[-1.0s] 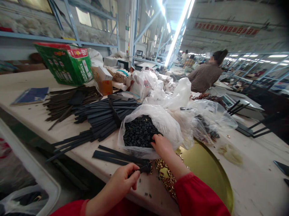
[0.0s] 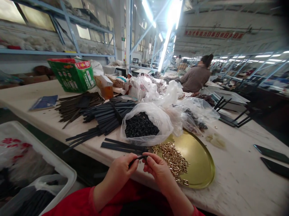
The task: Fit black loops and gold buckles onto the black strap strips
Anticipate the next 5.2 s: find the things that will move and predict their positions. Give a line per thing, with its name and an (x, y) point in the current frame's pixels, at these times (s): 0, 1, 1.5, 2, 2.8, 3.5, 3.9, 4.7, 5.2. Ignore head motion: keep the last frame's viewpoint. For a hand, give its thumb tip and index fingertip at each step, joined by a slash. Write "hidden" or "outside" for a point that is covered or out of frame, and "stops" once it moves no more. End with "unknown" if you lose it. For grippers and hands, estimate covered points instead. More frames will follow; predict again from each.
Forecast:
black strap strip: (136, 159) (142, 171) (145, 178) (140, 184) (141, 204) outside outside outside outside
small black loop: (145, 158) (146, 171) (151, 180) (143, 194) (143, 204) outside outside outside outside
left hand: (137, 161)/(140, 163) (141, 174)/(146, 167) (142, 178)/(146, 171) (144, 184)/(142, 182) (142, 209)/(146, 198) outside outside outside outside
right hand: (147, 157)/(144, 154) (147, 168)/(145, 170) (152, 175)/(143, 176) (148, 191)/(151, 188) (146, 200)/(148, 201) outside/(140, 215) outside outside outside

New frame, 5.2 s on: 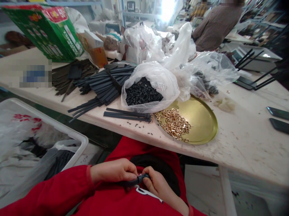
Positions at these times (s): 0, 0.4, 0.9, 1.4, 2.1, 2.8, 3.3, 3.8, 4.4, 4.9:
black strap strip: (135, 181) (134, 184) (140, 176) (141, 147) (125, 117) (127, 119) stops
black strap strip: hidden hidden hidden hidden hidden (122, 120) (122, 144) (123, 128) (124, 139) (144, 131)
small black loop: hidden hidden hidden hidden hidden hidden hidden hidden (153, 113) (156, 129)
left hand: (139, 179)/(135, 187) (139, 175)/(136, 184) (138, 178)/(137, 187) (138, 147)/(137, 150) (106, 89)/(107, 89) (133, 130)/(132, 137) (138, 134)/(136, 138) (134, 115)/(135, 118) (140, 123)/(141, 127) (143, 135)/(147, 138)
right hand: (144, 178)/(142, 179) (144, 178)/(142, 178) (143, 180)/(138, 168) (143, 149)/(140, 143) (142, 123)/(141, 115) (141, 134)/(142, 144) (154, 114)/(152, 116) (148, 98)/(148, 99) (153, 113)/(156, 117) (159, 131)/(159, 126)

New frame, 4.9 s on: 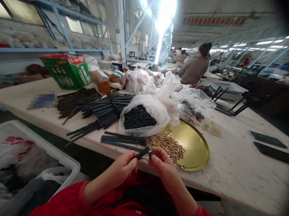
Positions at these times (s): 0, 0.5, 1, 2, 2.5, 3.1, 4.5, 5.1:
black strap strip: (140, 156) (138, 160) (128, 146) (128, 179) (134, 179) (144, 162) (144, 175) (148, 169)
small black loop: (150, 154) (145, 165) (145, 169) (153, 168) (140, 180) (154, 165) (146, 175) (144, 170)
left hand: (139, 160)/(142, 164) (144, 164)/(145, 166) (134, 151)/(132, 156) (116, 187)/(122, 191) (141, 166)/(142, 172) (143, 164)/(146, 168) (143, 177)/(140, 186) (144, 173)/(147, 164)
right hand: (152, 156)/(152, 151) (147, 165)/(144, 163) (144, 167)/(145, 168) (154, 167)/(152, 168) (139, 177)/(139, 178) (151, 163)/(151, 164) (148, 175)/(147, 172) (147, 169)/(144, 168)

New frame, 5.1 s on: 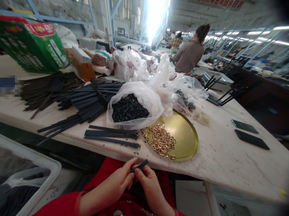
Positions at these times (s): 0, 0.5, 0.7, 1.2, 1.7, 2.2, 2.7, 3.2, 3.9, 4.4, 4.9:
black strap strip: (138, 167) (138, 167) (136, 163) (134, 160) (136, 158) (139, 165) (139, 168) (139, 175) (131, 147) (125, 136) (125, 140)
gold buckle: hidden hidden (163, 142) (140, 161) (140, 162) (138, 165) (134, 170) (132, 172) hidden hidden hidden
left hand: (134, 173)/(137, 162) (138, 171)/(137, 178) (137, 167)/(136, 174) (138, 162)/(138, 166) (137, 164)/(135, 169) (137, 168)/(136, 176) (136, 173)/(133, 179) (135, 177)/(130, 184) (131, 150)/(133, 153) (124, 139)/(125, 142) (127, 142)/(126, 145)
right hand: (138, 168)/(134, 167) (163, 144)/(161, 146) (163, 143)/(163, 144) (138, 162)/(140, 163) (140, 164)/(141, 161) (141, 163)/(141, 162) (138, 170)/(136, 173) (134, 177)/(137, 178) (143, 117)/(141, 118) (140, 112)/(138, 113) (130, 143)/(130, 145)

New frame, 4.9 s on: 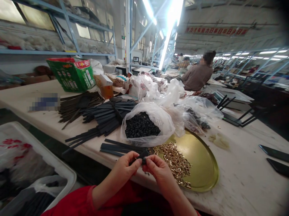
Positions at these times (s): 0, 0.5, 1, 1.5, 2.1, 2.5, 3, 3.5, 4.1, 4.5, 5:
black strap strip: (140, 157) (142, 162) (143, 170) (142, 178) (137, 193) (141, 198) (145, 193) (138, 196) (142, 208) outside outside
gold buckle: hidden hidden hidden hidden hidden hidden (143, 193) (145, 194) (153, 202) (158, 212) (157, 211)
small black loop: (144, 161) (145, 169) (147, 175) (151, 178) (145, 194) (147, 197) hidden hidden (144, 210) outside outside
left hand: (142, 160)/(141, 162) (143, 167)/(142, 170) (145, 176)/(145, 176) (141, 178)/(142, 185) (136, 194)/(137, 203) (141, 199)/(142, 208) (141, 198)/(145, 188) (140, 197)/(137, 194) outside/(147, 208) outside/(148, 213) outside/(144, 211)
right hand: (145, 160)/(145, 163) (146, 168)/(146, 164) (145, 177)/(147, 174) (151, 179)/(154, 177) (145, 192)/(140, 192) (147, 199)/(141, 189) (150, 195)/(145, 197) (141, 203)/(145, 200) (147, 200)/(149, 198) (148, 209)/(149, 212) (148, 207)/outside

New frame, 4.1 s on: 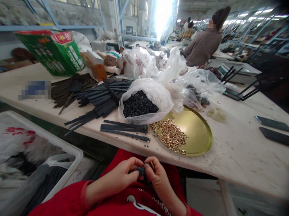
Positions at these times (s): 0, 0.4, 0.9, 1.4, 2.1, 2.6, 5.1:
black strap strip: (140, 170) (141, 176) (142, 177) (140, 183) (140, 189) (139, 187) (125, 128)
gold buckle: (150, 165) (154, 172) (154, 171) (152, 183) (153, 185) (152, 182) hidden
small black loop: (142, 171) (143, 178) (144, 177) (141, 184) (142, 190) (142, 186) hidden
left hand: (140, 176)/(145, 170) (145, 181)/(146, 173) (146, 176)/(143, 172) (145, 182)/(136, 193) (146, 194)/(138, 201) (139, 186)/(136, 196) (73, 89)/(67, 94)
right hand: (144, 164)/(147, 163) (145, 170)/(147, 173) (146, 169)/(147, 176) (143, 181)/(143, 182) (147, 183)/(143, 187) (146, 181)/(141, 181) unknown

